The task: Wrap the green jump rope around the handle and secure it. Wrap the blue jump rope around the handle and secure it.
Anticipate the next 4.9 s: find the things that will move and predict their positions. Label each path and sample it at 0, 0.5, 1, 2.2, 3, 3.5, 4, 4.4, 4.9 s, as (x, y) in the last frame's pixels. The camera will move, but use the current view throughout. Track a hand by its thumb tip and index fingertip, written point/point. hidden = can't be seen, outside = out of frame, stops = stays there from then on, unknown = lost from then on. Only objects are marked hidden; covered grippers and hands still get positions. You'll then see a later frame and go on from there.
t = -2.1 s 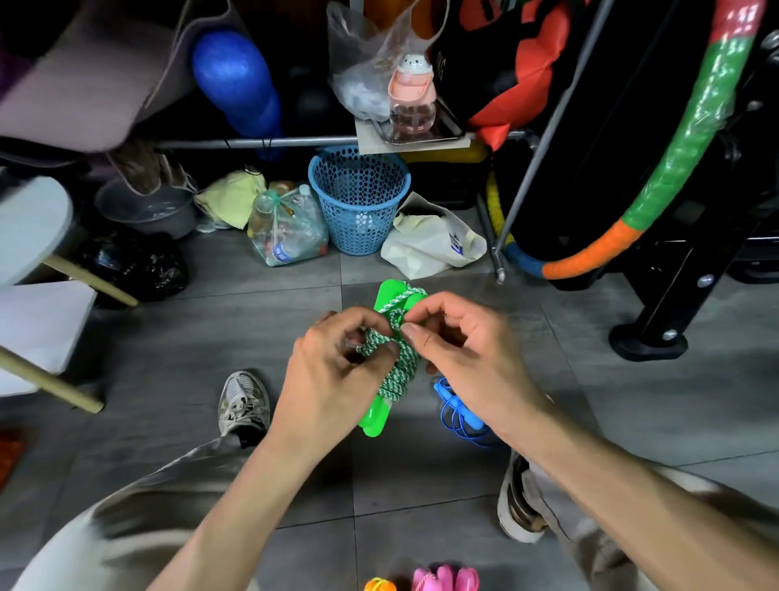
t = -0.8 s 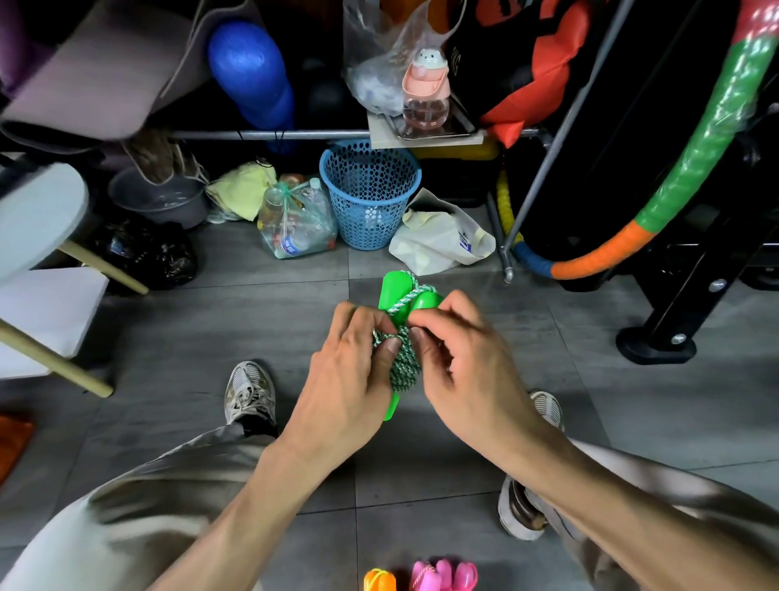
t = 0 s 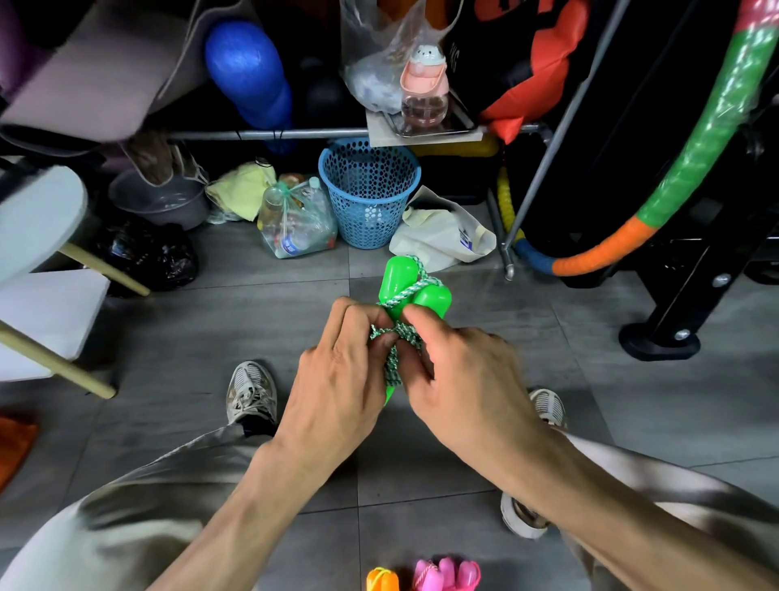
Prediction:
green jump rope: (399, 329) (413, 329) (411, 336) (400, 309) (415, 330) (430, 336) (401, 495) outside outside
left hand: (386, 331)/(385, 328) (401, 342)/(413, 323) (393, 335)/(399, 327) (375, 322)/(381, 315) (429, 346)/(425, 321) (422, 333)/(430, 321) (395, 453)/(401, 420) (341, 473)/(347, 446) (405, 439)/(406, 384)
right hand: (403, 348)/(403, 329) (426, 339)/(429, 329) (416, 328)/(412, 332) (402, 333)/(402, 325) (440, 309)/(429, 327) (431, 296)/(442, 305) (389, 476)/(399, 470) (337, 581)/(351, 563) (410, 509)/(409, 513)

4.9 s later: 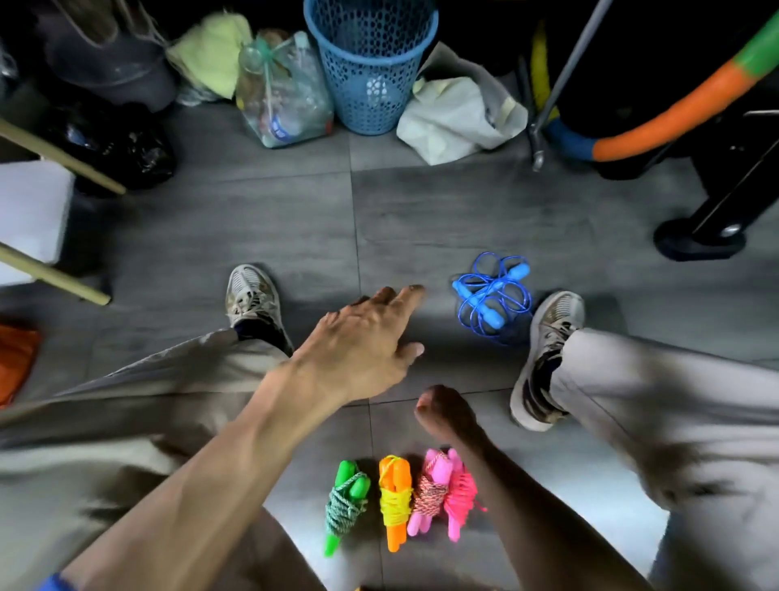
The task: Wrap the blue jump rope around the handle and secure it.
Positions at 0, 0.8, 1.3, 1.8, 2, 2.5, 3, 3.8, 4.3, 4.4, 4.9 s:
blue jump rope: (492, 294) (499, 276) (485, 306) (485, 308) (488, 305) (510, 296) (481, 277) (414, 152) (444, 172) (469, 196) (465, 199)
left hand: (426, 338)/(428, 277) (392, 345)/(394, 303) (411, 359)/(420, 316) (399, 384)/(411, 342) (407, 375)/(419, 337) (435, 328)/(435, 254) (395, 241)/(391, 224) (405, 102)/(417, 111) (461, 172)/(476, 178) (498, 199)/(517, 219) (480, 191)/(481, 233)
right hand: (424, 405)/(422, 408) (474, 318)/(497, 294) (463, 352)/(464, 348) (462, 374)/(461, 358) (467, 354)/(473, 342) (510, 272)/(487, 282) (542, 172)/(517, 204) (535, 200)/(539, 125) (493, 111)/(479, 91) (548, 49)/(542, 24) (531, 97)/(499, 115)

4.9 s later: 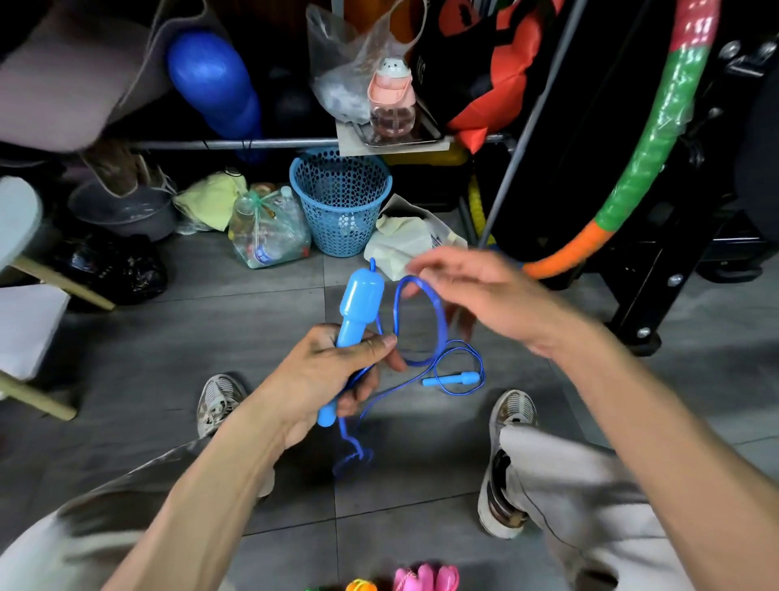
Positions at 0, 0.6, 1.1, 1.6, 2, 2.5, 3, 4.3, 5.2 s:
blue jump rope: (377, 347) (366, 345) (362, 338) (352, 353) (366, 350) (375, 351) (327, 331) (356, 327) (375, 342)
left hand: (393, 336)/(396, 365) (371, 347)/(366, 363) (363, 346)/(363, 370) (373, 337)/(373, 360) (388, 372)/(374, 393) (385, 364)/(392, 369) (350, 311)/(358, 308) (356, 322)/(366, 325) (376, 325)/(372, 324)
right hand: (418, 282)/(405, 286) (363, 338)/(360, 312) (511, 250)/(503, 247) (380, 337)/(374, 327) (543, 217)/(540, 221) (504, 260)/(497, 239) (349, 356)/(353, 342) (422, 274)/(408, 266) (398, 295)/(448, 316)

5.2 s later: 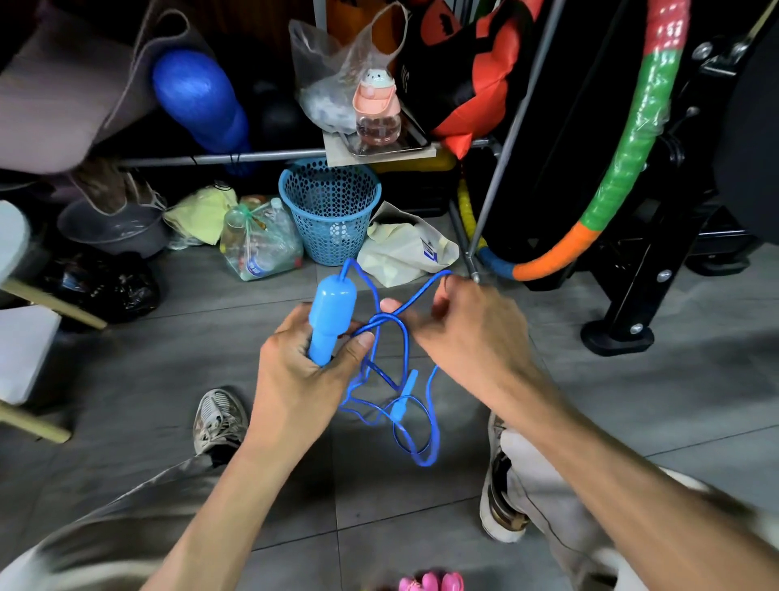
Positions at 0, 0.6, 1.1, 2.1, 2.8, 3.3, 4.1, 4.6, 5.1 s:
blue jump rope: (365, 353) (353, 334) (352, 340) (390, 367) (346, 370) (361, 378) (348, 372) (341, 366) (365, 374)
left hand: (365, 336)/(361, 336) (338, 318)/(334, 316) (322, 311)/(312, 320) (408, 370)/(414, 375) (367, 342)/(373, 343) (373, 356)/(381, 343) (373, 353)/(379, 323) (344, 313)/(364, 312) (350, 339)/(363, 328)
right hand: (386, 305)/(437, 323) (421, 269)/(424, 286) (467, 249)/(469, 269) (429, 277)/(415, 287) (401, 342)/(396, 311) (384, 300)/(382, 316) (395, 310)/(386, 320) (396, 388)/(373, 385) (472, 253)/(461, 259)

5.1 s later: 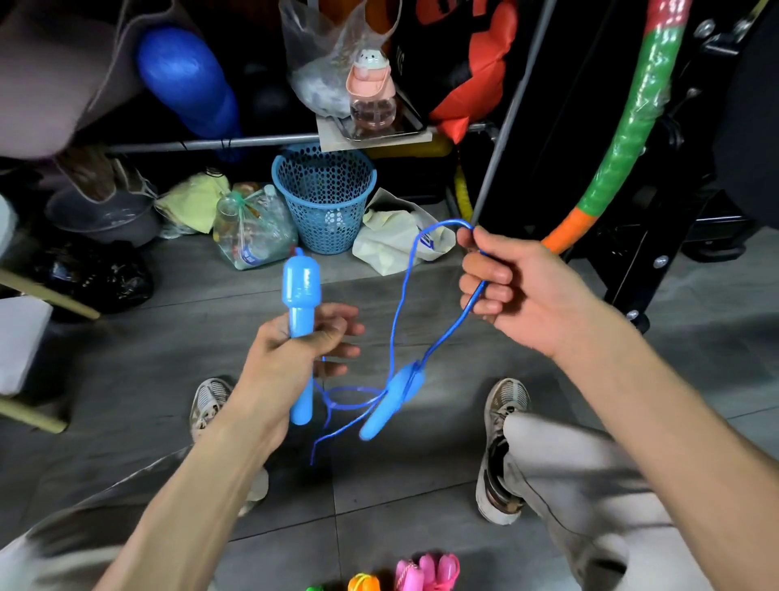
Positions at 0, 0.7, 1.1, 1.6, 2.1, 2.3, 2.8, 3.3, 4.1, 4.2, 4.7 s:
blue jump rope: (359, 359) (402, 362) (366, 333) (352, 342) (341, 371) (366, 371) (328, 368) (337, 354) stops
left hand: (343, 324)/(356, 314) (409, 364)/(402, 374) (339, 331)/(340, 353) (354, 314)/(373, 301) (350, 332)/(366, 335) (383, 366)/(395, 383) (364, 338)/(358, 370) (347, 340)/(358, 369) (361, 363)/(366, 378) (360, 356)/(366, 372) (361, 358)/(366, 381)
right hand: (467, 236)/(456, 243) (527, 204)/(508, 201) (538, 234)/(524, 247) (394, 361)/(375, 306) (352, 343)/(355, 346) (444, 242)/(439, 250) (362, 363)/(357, 366) (460, 275)/(445, 247) (449, 304)/(411, 268) (390, 347)/(359, 312) (463, 256)/(465, 257)

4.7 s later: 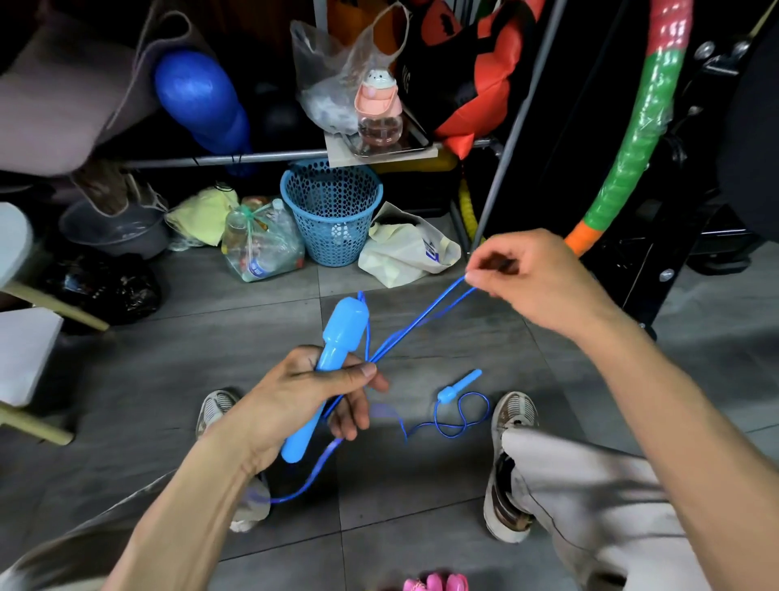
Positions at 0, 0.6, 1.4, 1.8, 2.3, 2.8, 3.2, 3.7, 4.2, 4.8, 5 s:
blue jump rope: (353, 372) (344, 371) (366, 376) (357, 375) (359, 376) (343, 381) (340, 386) (348, 388) (337, 386) (341, 385) (347, 379)
left hand: (374, 373)/(378, 397) (373, 356)/(379, 383) (380, 378)/(379, 400) (376, 361)/(377, 384) (366, 361)/(373, 384) (366, 362)/(370, 383) (364, 360)/(364, 387) (365, 358)/(370, 379) (367, 365)/(372, 387) (356, 364)/(347, 398) (350, 359)/(347, 392)
right hand: (473, 271)/(475, 273) (396, 327)/(389, 336) (458, 279)/(460, 294) (470, 292)/(445, 271) (458, 286)/(447, 289) (443, 323)/(415, 298) (426, 298)/(426, 308) (402, 315)/(393, 299) (449, 271)/(450, 278) (564, 225)/(560, 230) (520, 260)/(513, 253)

